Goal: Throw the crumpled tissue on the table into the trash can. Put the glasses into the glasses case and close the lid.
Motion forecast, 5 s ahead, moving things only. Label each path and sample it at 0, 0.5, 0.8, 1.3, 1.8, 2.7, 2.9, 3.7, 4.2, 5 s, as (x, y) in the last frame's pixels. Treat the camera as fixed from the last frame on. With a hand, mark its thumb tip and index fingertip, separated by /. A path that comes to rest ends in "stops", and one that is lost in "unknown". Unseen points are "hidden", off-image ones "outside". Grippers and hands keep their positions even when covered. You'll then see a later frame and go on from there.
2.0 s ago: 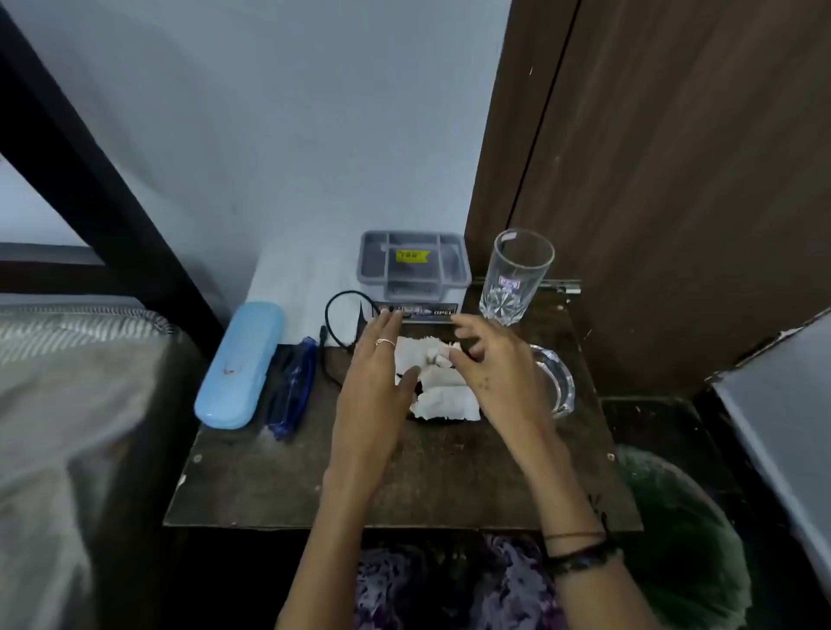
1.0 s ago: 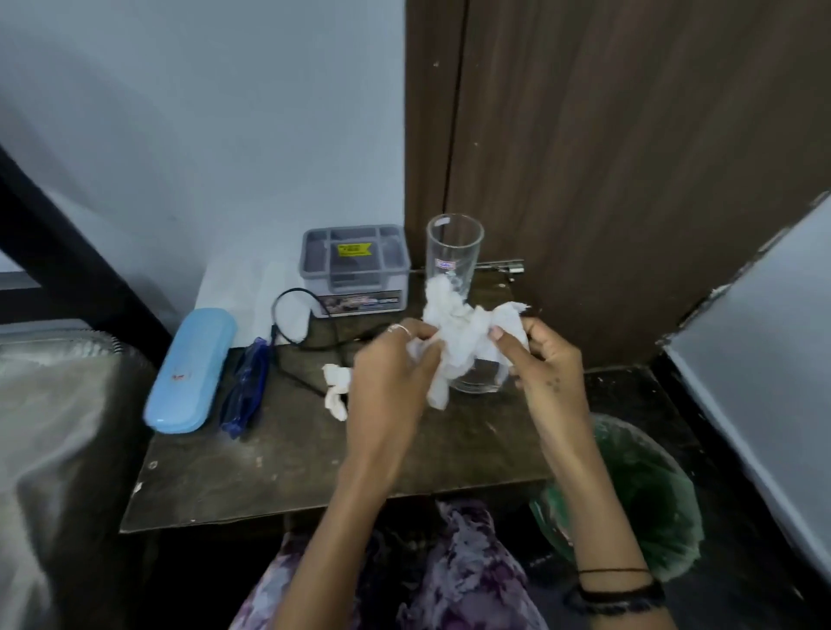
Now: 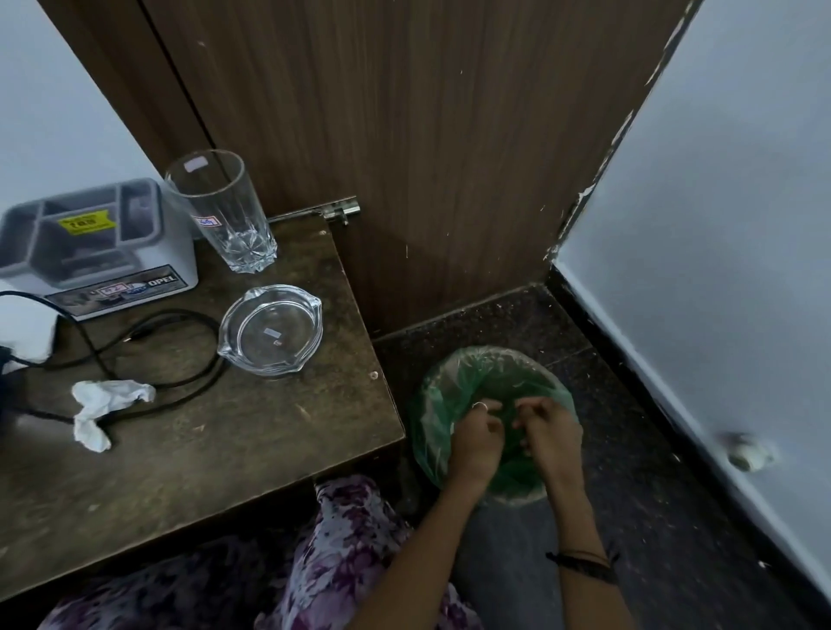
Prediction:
large crumpled white tissue: (480, 428) (450, 458) (450, 458) hidden hidden hidden hidden hidden hidden hidden
small crumpled white tissue: (103, 405) (103, 405) (114, 399) (277, 346) (503, 402) hidden hidden hidden hidden hidden
light blue glasses case: outside outside outside outside outside outside outside outside outside (89, 470)
left hand: (494, 423)/(502, 407) (172, 393)/(188, 357) (68, 422)/(56, 410) (237, 373)/(238, 351) (487, 417)/(493, 414) (186, 373)/(188, 350) (62, 382)/(65, 355) outside outside (99, 508)/outside
right hand: (527, 407)/(513, 405) (172, 366)/(154, 357) (111, 394)/(112, 361) (288, 354)/(273, 348) (517, 408)/(517, 412) (188, 347)/(171, 340) (85, 346)/(70, 340) (0, 396)/outside (11, 394)/outside (123, 488)/(120, 424)

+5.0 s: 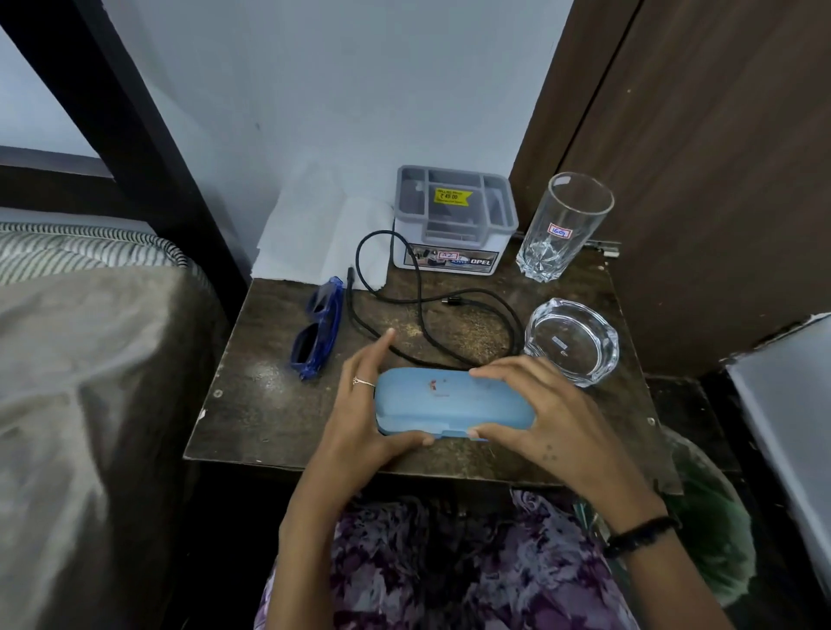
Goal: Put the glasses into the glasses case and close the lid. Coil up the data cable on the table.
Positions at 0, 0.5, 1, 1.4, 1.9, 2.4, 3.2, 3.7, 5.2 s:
light blue glasses case: (453, 403) (452, 388) (444, 389) (454, 385) (451, 387) (449, 384) (448, 388) (440, 380) (297, 337)
blue sunglasses: (318, 327) (318, 327) (316, 328) (320, 307) (470, 375) (449, 405) hidden hidden hidden
left hand: (446, 436)/(399, 327) (434, 438)/(380, 316) (437, 433)/(389, 327) (432, 427)/(389, 330) (436, 432)/(389, 320) (439, 423)/(377, 316) (440, 412)/(410, 331) (433, 401)/(417, 345) (369, 358)/(391, 317)
right hand: (467, 429)/(467, 374) (477, 330)/(480, 339) (329, 286)/(346, 299) (313, 287)/(335, 304) (476, 365)/(470, 364) (488, 333)/(478, 324) (468, 434)/(470, 358) (477, 400)/(464, 346) (425, 339)/(429, 344)

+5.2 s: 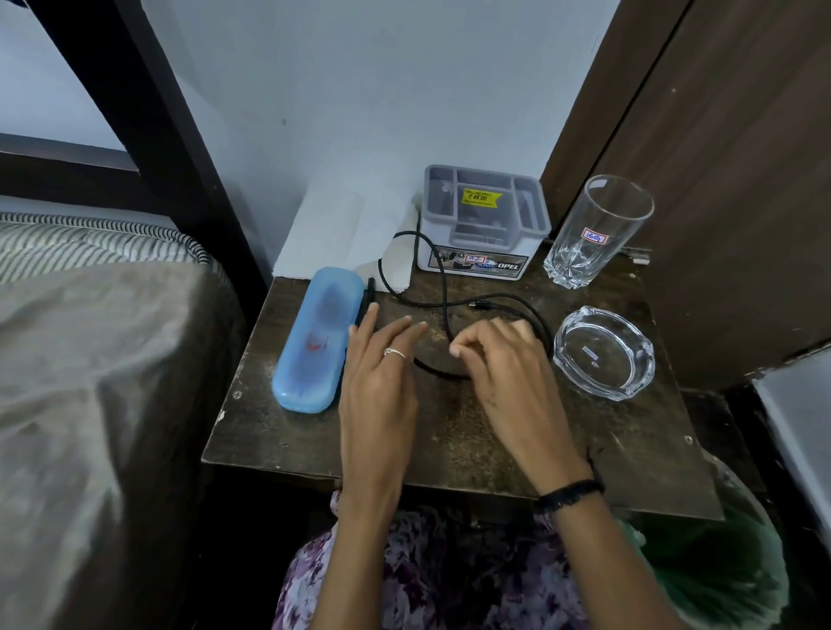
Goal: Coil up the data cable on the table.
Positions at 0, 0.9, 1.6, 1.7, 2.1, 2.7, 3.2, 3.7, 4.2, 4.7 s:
black data cable: (448, 309) (503, 292) (481, 339) (478, 341) (458, 325) (463, 326) (443, 302) (430, 287) (444, 329) (471, 318)
left hand: (392, 363)/(417, 321) (462, 278)/(483, 304) (471, 310)/(474, 348) (472, 310)/(489, 353) (456, 282)/(487, 255) (452, 318)/(450, 347) (430, 282)/(478, 262) (445, 293)/(429, 246) (436, 329)/(447, 360) (475, 310)/(517, 321)
right hand: (452, 345)/(456, 350) (532, 284)/(520, 281) (476, 321)/(482, 322) (485, 315)/(487, 313) (470, 301)/(455, 295) (465, 327)/(461, 298) (453, 310)/(433, 296) (453, 346)/(453, 350) (516, 295)/(509, 266) (499, 329)/(480, 278)

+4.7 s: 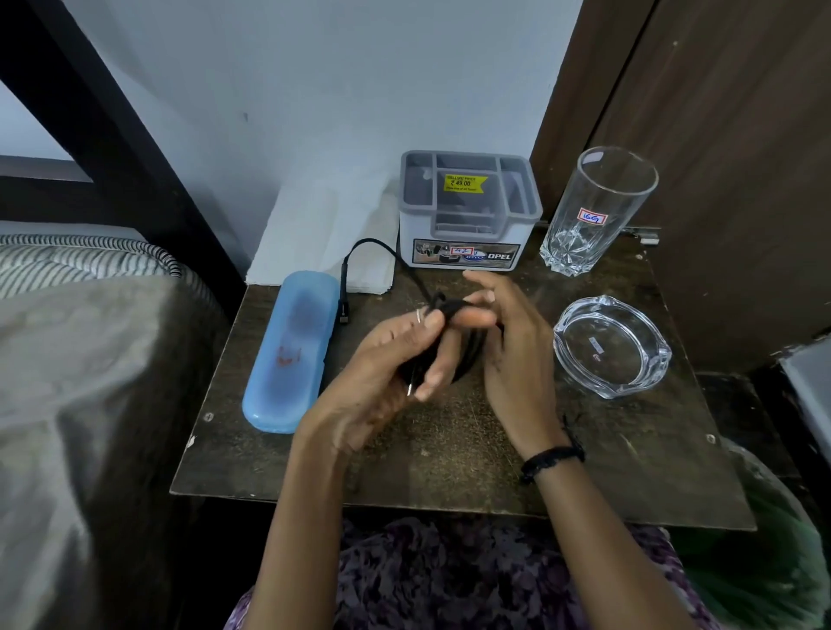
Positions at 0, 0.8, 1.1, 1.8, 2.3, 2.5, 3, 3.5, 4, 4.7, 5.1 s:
black data cable: (444, 325) (390, 304) (424, 338) (382, 287) (423, 328) (438, 332) (450, 345) (455, 345) (443, 342) (453, 331) (440, 335)
left hand: (449, 315)/(500, 324) (405, 307)/(424, 286) (424, 286)/(460, 351) (422, 296)/(422, 239) (433, 297)/(440, 358) (474, 326)/(455, 369) (475, 360)/(486, 359) (453, 324)/(458, 292) (429, 310)/(439, 291) (440, 321)/(440, 327) (422, 321)/(422, 317)
right hand: (490, 329)/(465, 274) (423, 330)/(428, 324) (464, 299)/(456, 276) (410, 363)/(390, 346) (476, 310)/(443, 313) (466, 302)/(446, 299) (453, 297)/(440, 297) (465, 293)/(465, 286) (422, 317)/(451, 264) (458, 323)/(486, 286) (441, 342)/(463, 302)

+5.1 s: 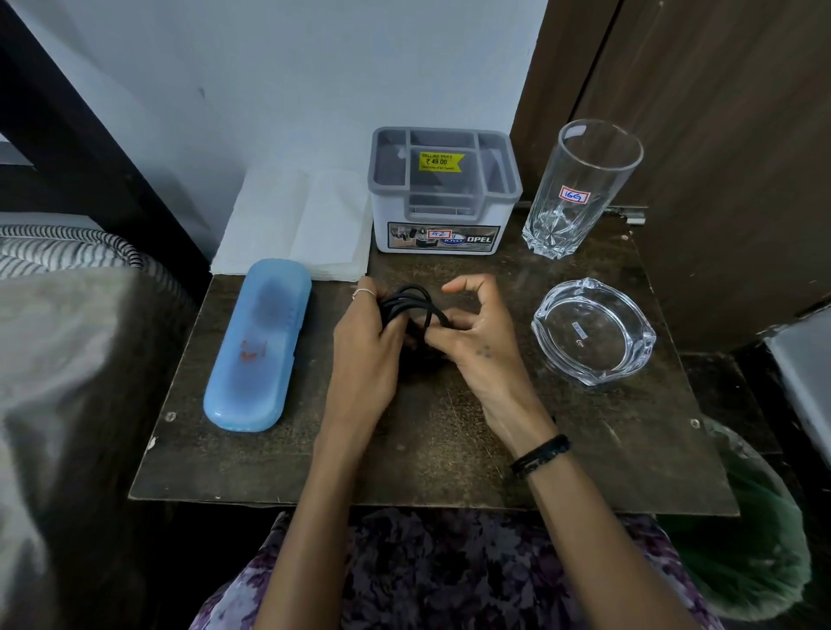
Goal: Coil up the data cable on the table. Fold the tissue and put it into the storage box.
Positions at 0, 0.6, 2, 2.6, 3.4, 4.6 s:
black data cable: (415, 323) (412, 317) (429, 310) (418, 324) (322, 337) (322, 337)
stack of white tissues: (295, 223) (295, 223) (295, 223) (295, 223) (295, 223) (434, 289)
left hand: (397, 309)/(397, 305) (395, 304)/(396, 303) (412, 302)/(420, 311) (387, 312)/(387, 288) (268, 251)/(281, 234) (456, 289)/(460, 311)
right hand: (417, 331)/(438, 289) (415, 321)/(424, 290) (414, 297)/(409, 287) (440, 307)/(431, 287) (373, 243)/(372, 260) (466, 261)/(470, 260)

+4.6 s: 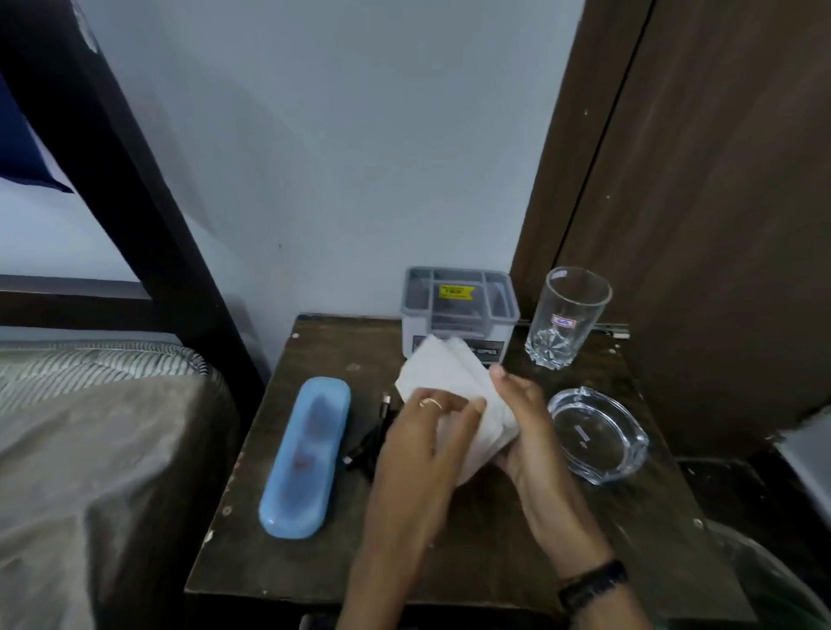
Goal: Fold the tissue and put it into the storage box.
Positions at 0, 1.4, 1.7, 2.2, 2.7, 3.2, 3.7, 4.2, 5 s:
stack of white tissues: (457, 396) (459, 418) (463, 421) (464, 420) (469, 420) (468, 420) (462, 423) (497, 394) (480, 368)
left hand: (476, 397)/(480, 415) (443, 399)/(430, 374) (438, 399)/(429, 375) (425, 404)/(435, 379) (473, 399)/(447, 377) (459, 412)/(443, 377) (425, 424)/(414, 365) (407, 411)/(417, 385) (455, 400)/(461, 397)
right hand: (482, 374)/(485, 373) (492, 381)/(501, 365) (482, 410)/(489, 378) (502, 388)/(525, 446) (482, 394)/(468, 420) (473, 409)/(471, 413) (473, 408)/(480, 419) (516, 390)/(510, 389) (488, 404)/(484, 391)

